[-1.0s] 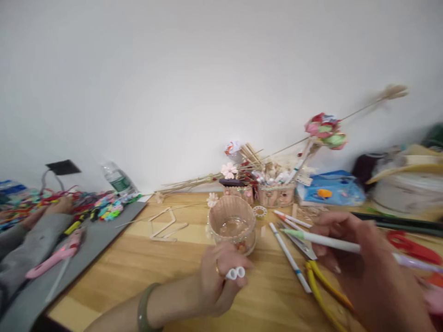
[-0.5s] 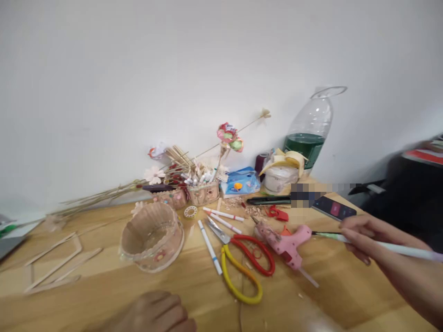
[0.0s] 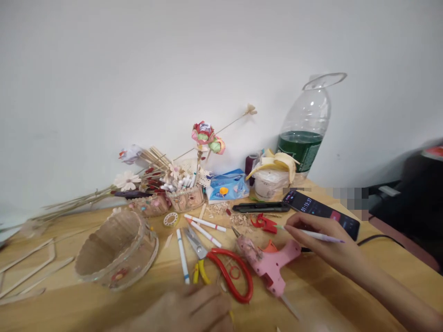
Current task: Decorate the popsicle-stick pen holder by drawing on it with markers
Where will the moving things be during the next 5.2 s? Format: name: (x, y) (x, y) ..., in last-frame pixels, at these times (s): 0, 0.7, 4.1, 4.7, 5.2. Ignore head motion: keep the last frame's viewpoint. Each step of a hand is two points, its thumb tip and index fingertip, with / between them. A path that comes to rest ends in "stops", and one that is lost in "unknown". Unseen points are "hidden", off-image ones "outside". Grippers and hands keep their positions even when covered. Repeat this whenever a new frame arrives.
round popsicle-stick pen holder with lace trim: (118, 249) (118, 249) (125, 275) (126, 284) (125, 294)
white marker with light green tip: (313, 235) (305, 230) hidden (153, 290) (158, 265)
white marker cap: hidden (269, 224) (71, 253) (74, 258) (71, 270)
white marker cap: hidden hidden (63, 259) (64, 266) (59, 275)
right hand: (287, 226)/(290, 236) (284, 229)/(282, 240) unknown

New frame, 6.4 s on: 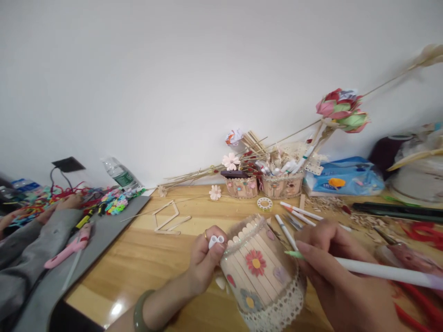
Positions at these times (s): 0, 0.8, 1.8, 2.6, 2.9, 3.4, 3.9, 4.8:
white marker with light green tip: (363, 268) (354, 288) (352, 286) (348, 287) (346, 289) (346, 287) (343, 289) (349, 289)
right hand: (293, 240)/(318, 260) (280, 252)/(310, 286) (281, 250)/(310, 281) (278, 252)/(309, 285) (278, 253)/(306, 283) (279, 254)/(309, 285) (278, 254)/(309, 286) (281, 256)/(313, 284)

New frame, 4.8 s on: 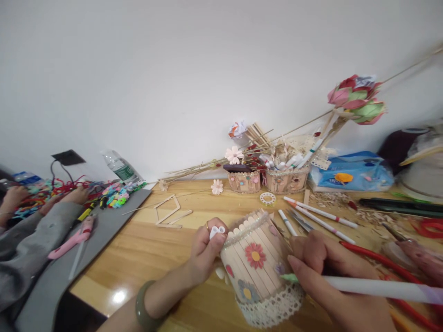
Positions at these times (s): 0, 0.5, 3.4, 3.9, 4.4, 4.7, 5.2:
round popsicle-stick pen holder with lace trim: (262, 267) (257, 266) (244, 222) (244, 222) (244, 222) (244, 222) (246, 216)
white marker with light green tip: (363, 287) (383, 284) hidden hidden outside outside (332, 325)
white marker cap: (221, 230) (217, 229) hidden hidden (320, 324) (324, 301) (297, 254)
white marker cap: (214, 231) (208, 230) outside outside outside (329, 316) (296, 298)
right hand: (288, 251)/(323, 281) (290, 245)/(318, 271) unknown

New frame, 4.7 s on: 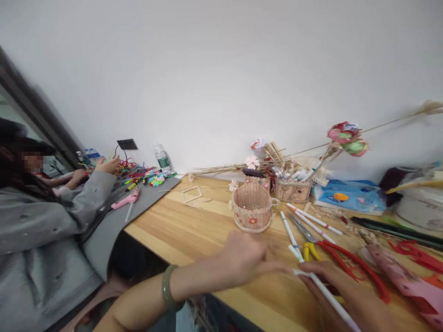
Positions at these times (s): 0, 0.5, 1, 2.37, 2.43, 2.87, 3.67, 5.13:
round popsicle-stick pen holder with lace trim: (252, 207) (254, 202) (290, 195) (285, 213) (283, 213) (271, 220) (267, 218) (262, 228)
white marker with light green tip: (332, 300) (299, 275) (340, 223) outside outside (365, 240) (297, 188) (353, 183)
white marker cap: (294, 252) (286, 233) (367, 203) (405, 306) (408, 313) (305, 237) (265, 193) (250, 189)
white marker cap: (299, 272) (279, 259) (279, 259) (279, 259) (279, 259) (279, 259) (279, 259) hidden
left hand: (291, 269)/(274, 253) (258, 196)/(255, 201) (255, 199)/(259, 203) (267, 217)/(270, 214) (263, 218)/(266, 215) (268, 218)/(274, 213) (273, 197)/(273, 196) (250, 188)/(250, 200)
right hand: (317, 285)/(295, 273) (290, 260)/(277, 252) (302, 232)/(329, 194) unknown

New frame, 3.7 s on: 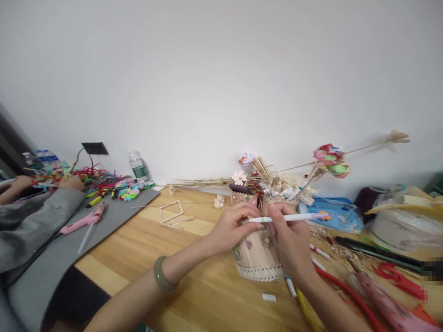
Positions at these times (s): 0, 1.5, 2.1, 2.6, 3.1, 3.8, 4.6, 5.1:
round popsicle-stick pen holder with lace trim: (258, 251) (251, 264) (255, 290) (259, 290) (240, 283) (240, 281) (238, 279) (259, 274)
white marker with light green tip: (291, 218) (356, 223) (343, 265) (357, 277) (336, 282) (334, 293) (307, 296) (322, 269)
white marker cap: (255, 220) (238, 215) (237, 232) (245, 238) (224, 233) (218, 226) (217, 225) (247, 221)
left hand: (264, 227)/(263, 223) (238, 214)/(238, 227) (236, 232)/(235, 249) (245, 237)/(238, 257) (223, 229)/(216, 245) (215, 223)/(213, 242) (215, 223)/(212, 242) (248, 221)/(245, 237)
right hand: (270, 202)/(273, 225) (312, 229)/(322, 227) (301, 249)/(307, 263) (300, 251)/(314, 267) (295, 260)/(301, 273) (283, 264)/(298, 280) (276, 269)/(285, 282) (271, 251)/(284, 262)

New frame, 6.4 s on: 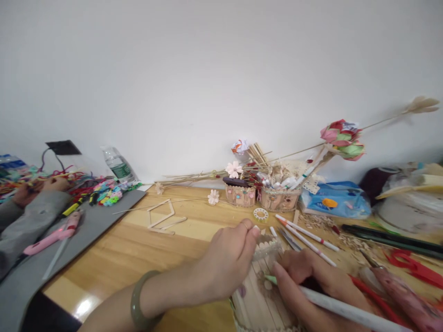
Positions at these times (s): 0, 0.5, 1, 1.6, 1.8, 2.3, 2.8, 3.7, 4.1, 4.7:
white marker with light green tip: (344, 302) (355, 306) (356, 305) (355, 305) (353, 305) (352, 305) (348, 306) (353, 306) stops

